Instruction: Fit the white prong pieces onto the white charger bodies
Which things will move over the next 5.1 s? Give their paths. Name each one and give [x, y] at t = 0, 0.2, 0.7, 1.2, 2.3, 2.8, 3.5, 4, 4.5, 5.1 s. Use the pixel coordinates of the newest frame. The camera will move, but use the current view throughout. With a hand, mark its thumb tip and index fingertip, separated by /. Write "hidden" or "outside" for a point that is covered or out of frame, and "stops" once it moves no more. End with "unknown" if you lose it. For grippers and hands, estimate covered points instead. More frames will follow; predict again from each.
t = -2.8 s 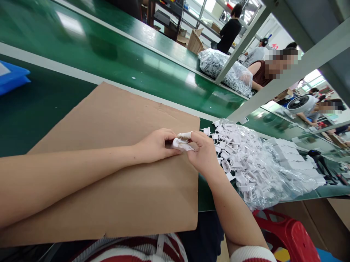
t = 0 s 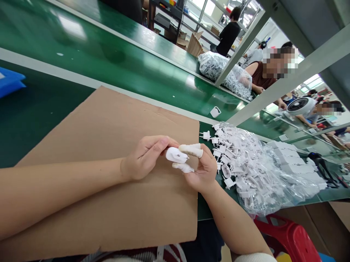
white charger body: [174, 155] [176, 157] [176, 157] [176, 156] [131, 91] hidden hidden hidden hidden hidden
white prong piece: [179, 155] [181, 157] [181, 159] [180, 157] [118, 71] hidden hidden hidden hidden hidden
white charger body: [215, 112] [215, 112] [215, 112] [215, 112] [215, 112] [215, 112] [215, 112] [172, 85] [173, 149] [169, 152]
white prong piece: hidden hidden hidden hidden hidden [200, 141] [182, 151] [190, 145] [192, 147] [172, 151]
left hand: [168, 139]/[180, 151] [170, 152]/[184, 150] [171, 157]/[187, 151] [173, 150]/[185, 149] [128, 85]/[126, 83] unknown
right hand: [175, 160]/[181, 149] [178, 161]/[182, 150] [184, 160]/[183, 152] [180, 160]/[182, 150] [201, 143]/[200, 133] [202, 140]/[196, 136] [180, 150]/[178, 146] [189, 148]/[187, 140] [191, 147]/[191, 138] [175, 152]/[175, 147]

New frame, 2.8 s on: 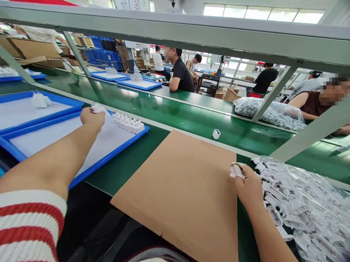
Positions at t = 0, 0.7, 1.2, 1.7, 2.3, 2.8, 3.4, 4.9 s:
white charger body: [217, 134] [217, 134] [216, 130] [213, 173] [208, 177] [208, 178] [209, 175] hidden
white prong piece: [236, 171] [218, 177] [225, 171] [227, 173] [211, 173] [210, 174] [212, 172] hidden
left hand: [116, 103]/[111, 111] [187, 116]/[184, 116] [206, 133]/[205, 129] [213, 182]/[216, 170] [213, 181]/[210, 180] [213, 181]/[207, 180] [214, 180]/[209, 177] unknown
right hand: [236, 170]/[231, 166] [217, 176]/[215, 173] [224, 174]/[223, 168] [226, 172]/[226, 166] [213, 175]/[213, 171] [215, 176]/[210, 168] [217, 177]/[212, 172] [208, 175]/[207, 169]

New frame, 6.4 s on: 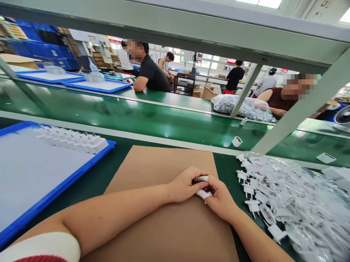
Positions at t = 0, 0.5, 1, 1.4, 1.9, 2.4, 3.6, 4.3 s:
white charger body: [237, 141] [237, 141] [237, 141] [237, 141] [237, 141] [208, 137] [199, 195] [195, 194]
white prong piece: hidden hidden [231, 175] [224, 176] [214, 180] [216, 175] [202, 185] [201, 186]
left hand: [205, 183]/[209, 177] [206, 186]/[207, 185] [205, 187]/[208, 188] [205, 187]/[208, 189] [202, 173]/[202, 168] [211, 140]/[204, 135] [204, 195]/[200, 190] [203, 195]/[198, 192]
right hand: [200, 190]/[195, 185] [227, 177]/[223, 164] [232, 178]/[225, 165] [223, 175]/[219, 168] [214, 180]/[211, 173] [216, 177]/[214, 172] [207, 192]/[198, 186] [208, 193]/[201, 191]

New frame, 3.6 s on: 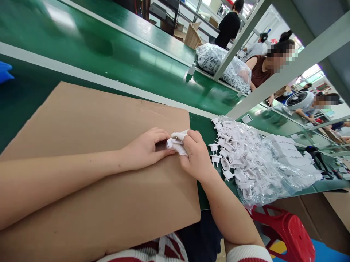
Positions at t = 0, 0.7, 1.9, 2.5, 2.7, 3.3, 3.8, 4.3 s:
white charger body: [171, 144] [165, 143] [162, 142] [157, 145] [153, 151] [143, 151] [142, 154] [165, 150]
white prong piece: [177, 141] [175, 142] [176, 141] [177, 147] [174, 153] [169, 154] [169, 143] [180, 134]
left hand: [177, 150]/[173, 146] [176, 150]/[171, 148] [175, 148]/[172, 146] [163, 148]/[175, 141] [161, 145]/[172, 146] [160, 129]/[167, 143] [166, 133]/[163, 153] [169, 131]/[178, 137]
right hand: [181, 147]/[172, 142] [182, 148]/[174, 146] [179, 145]/[174, 135] [178, 150]/[174, 136] [178, 152]/[171, 141] [173, 153]/[168, 141] [165, 156]/[169, 144] [180, 145]/[179, 137]

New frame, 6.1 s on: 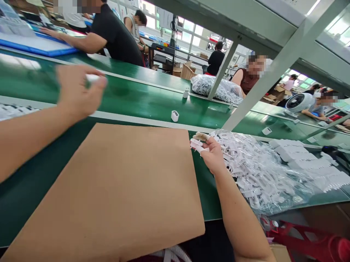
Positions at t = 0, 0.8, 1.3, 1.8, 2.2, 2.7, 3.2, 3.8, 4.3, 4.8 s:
white charger body: [175, 116] [172, 126] [174, 153] [167, 154] [165, 154] [164, 155] [164, 155] [165, 153] [166, 151] [169, 149]
white prong piece: [196, 144] [193, 149] [190, 148] [176, 155] [176, 154] [176, 155] [177, 154] [175, 159] [177, 149] [177, 141]
left hand: [123, 88]/[122, 87] [175, 130]/[175, 126] [179, 161]/[178, 153] [177, 160]/[177, 159] [177, 161]/[176, 159] [177, 160]/[175, 160] [177, 161]/[175, 160] [169, 155]/[177, 149] [173, 160]/[177, 146] [176, 151]/[173, 139]
right hand: [195, 147]/[197, 135] [189, 153]/[189, 143] [187, 149]/[187, 145] [178, 156]/[173, 150] [179, 155]/[175, 151] [180, 157]/[178, 157] [180, 156]/[176, 154] [178, 156]/[176, 148] [176, 156]/[179, 148] [180, 150]/[182, 143]

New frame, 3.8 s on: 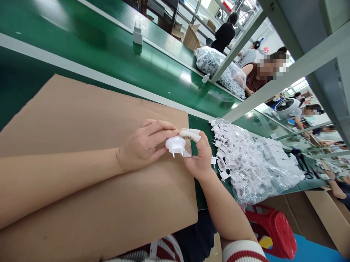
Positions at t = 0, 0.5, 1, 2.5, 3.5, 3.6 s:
white prong piece: [177, 147] [182, 136] [181, 125] hidden hidden hidden
left hand: [170, 142]/[179, 136] [174, 148]/[182, 133] [179, 138]/[175, 122] unknown
right hand: [181, 144]/[180, 134] [179, 145]/[184, 135] [182, 137]/[183, 128] [173, 145]/[172, 138] [197, 154]/[201, 144] [207, 161]/[209, 150]

